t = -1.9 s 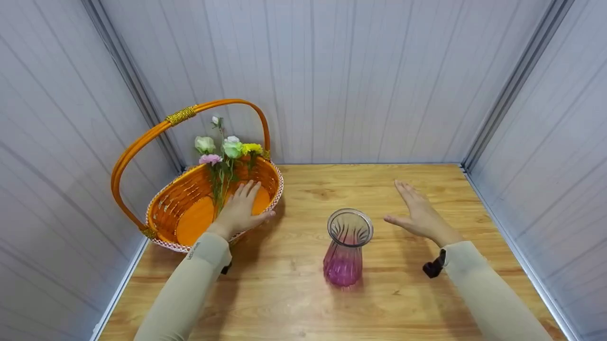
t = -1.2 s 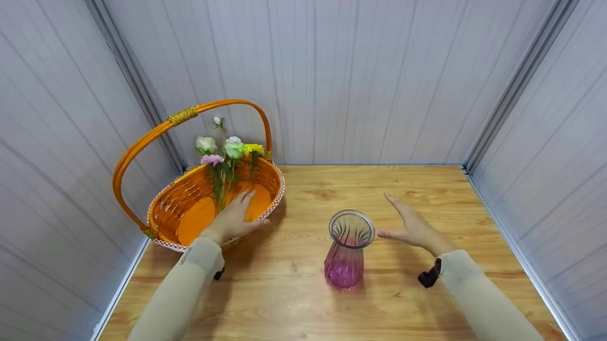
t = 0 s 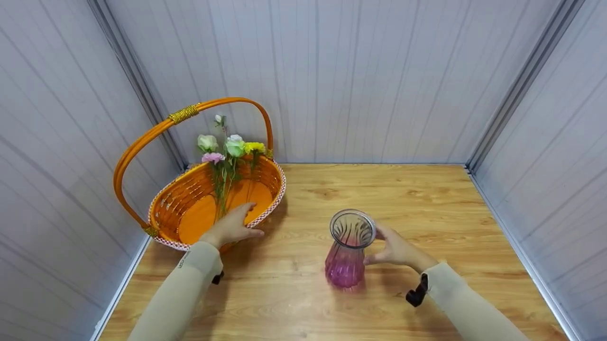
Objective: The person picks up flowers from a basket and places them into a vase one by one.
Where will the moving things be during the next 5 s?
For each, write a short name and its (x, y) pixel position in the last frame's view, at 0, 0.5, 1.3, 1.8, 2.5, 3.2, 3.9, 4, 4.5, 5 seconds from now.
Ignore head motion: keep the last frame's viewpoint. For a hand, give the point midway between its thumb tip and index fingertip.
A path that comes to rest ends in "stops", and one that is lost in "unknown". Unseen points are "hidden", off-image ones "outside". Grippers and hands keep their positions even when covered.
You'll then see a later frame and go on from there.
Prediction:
right hand: (356, 238) (350, 246) (348, 250) (344, 250) (335, 247) (325, 236) (309, 224) (308, 223) (306, 218) (304, 212)

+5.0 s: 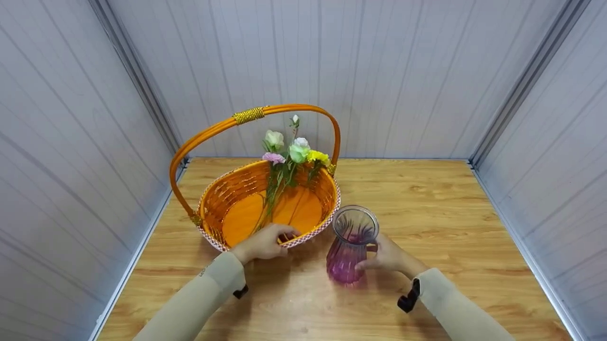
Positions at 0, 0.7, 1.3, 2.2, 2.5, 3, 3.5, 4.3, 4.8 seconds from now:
left hand: (293, 242) (295, 243) (289, 227) (265, 201) (261, 197) (257, 195) (257, 200) (258, 213) (260, 211)

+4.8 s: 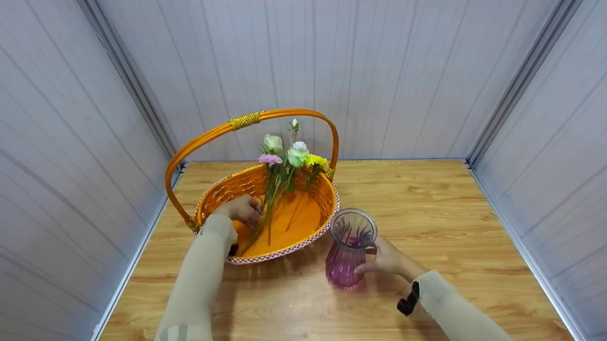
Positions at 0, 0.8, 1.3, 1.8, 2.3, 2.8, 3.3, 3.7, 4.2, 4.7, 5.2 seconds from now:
pink carnation: (268, 182) (268, 173) (273, 167) (291, 174) (300, 177) (312, 175) (325, 167) (324, 155) (338, 156) (349, 170) (357, 174)
left hand: (258, 216) (262, 201) (271, 195) (285, 205) (292, 210) (303, 210) (318, 200) (328, 182) (342, 178) (348, 195) (351, 199)

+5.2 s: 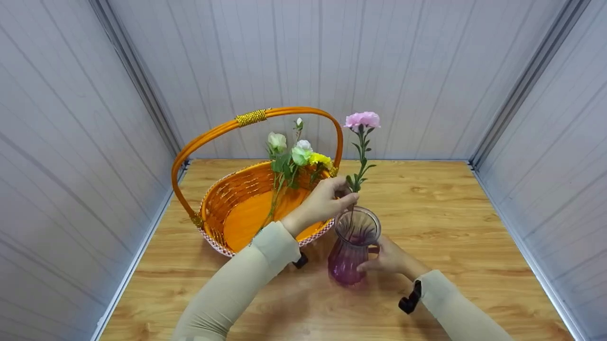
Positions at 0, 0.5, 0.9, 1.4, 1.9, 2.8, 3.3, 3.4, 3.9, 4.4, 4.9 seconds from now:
pink carnation: (361, 172) (366, 183) (369, 194) (361, 213) stops
left hand: (355, 197) (356, 206) (355, 217) (354, 218) (337, 214) (316, 191) (312, 180) (312, 179) (309, 179) (302, 179) (300, 184)

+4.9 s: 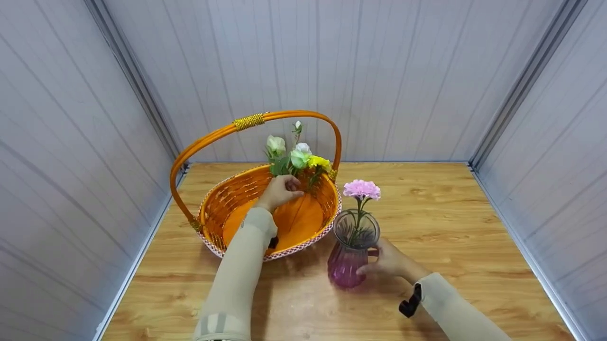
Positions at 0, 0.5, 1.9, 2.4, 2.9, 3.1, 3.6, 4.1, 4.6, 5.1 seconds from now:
yellow carnation: (313, 181) (313, 181) (310, 179) (303, 174) (302, 170) (301, 168) (301, 169) (307, 175) (311, 175) (322, 176)
left hand: (299, 187) (300, 199) (297, 203) (296, 198) (296, 192) (295, 192) (295, 195) (299, 199) (305, 200) (315, 202)

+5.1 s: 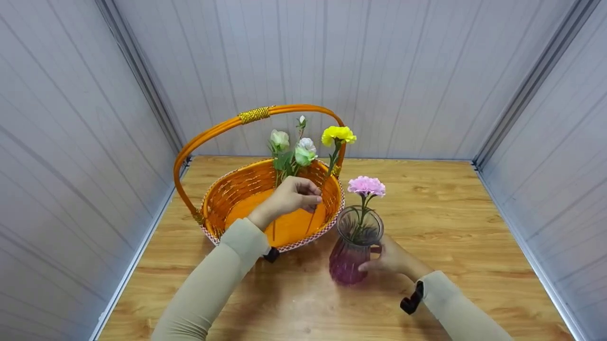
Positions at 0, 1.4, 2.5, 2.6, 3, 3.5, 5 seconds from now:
yellow carnation: (329, 171) (359, 163) (385, 198) (386, 200) (383, 203) (379, 205) (363, 238)
left hand: (319, 197) (355, 189) (371, 217) (371, 219) (368, 223) (365, 224) (311, 201)

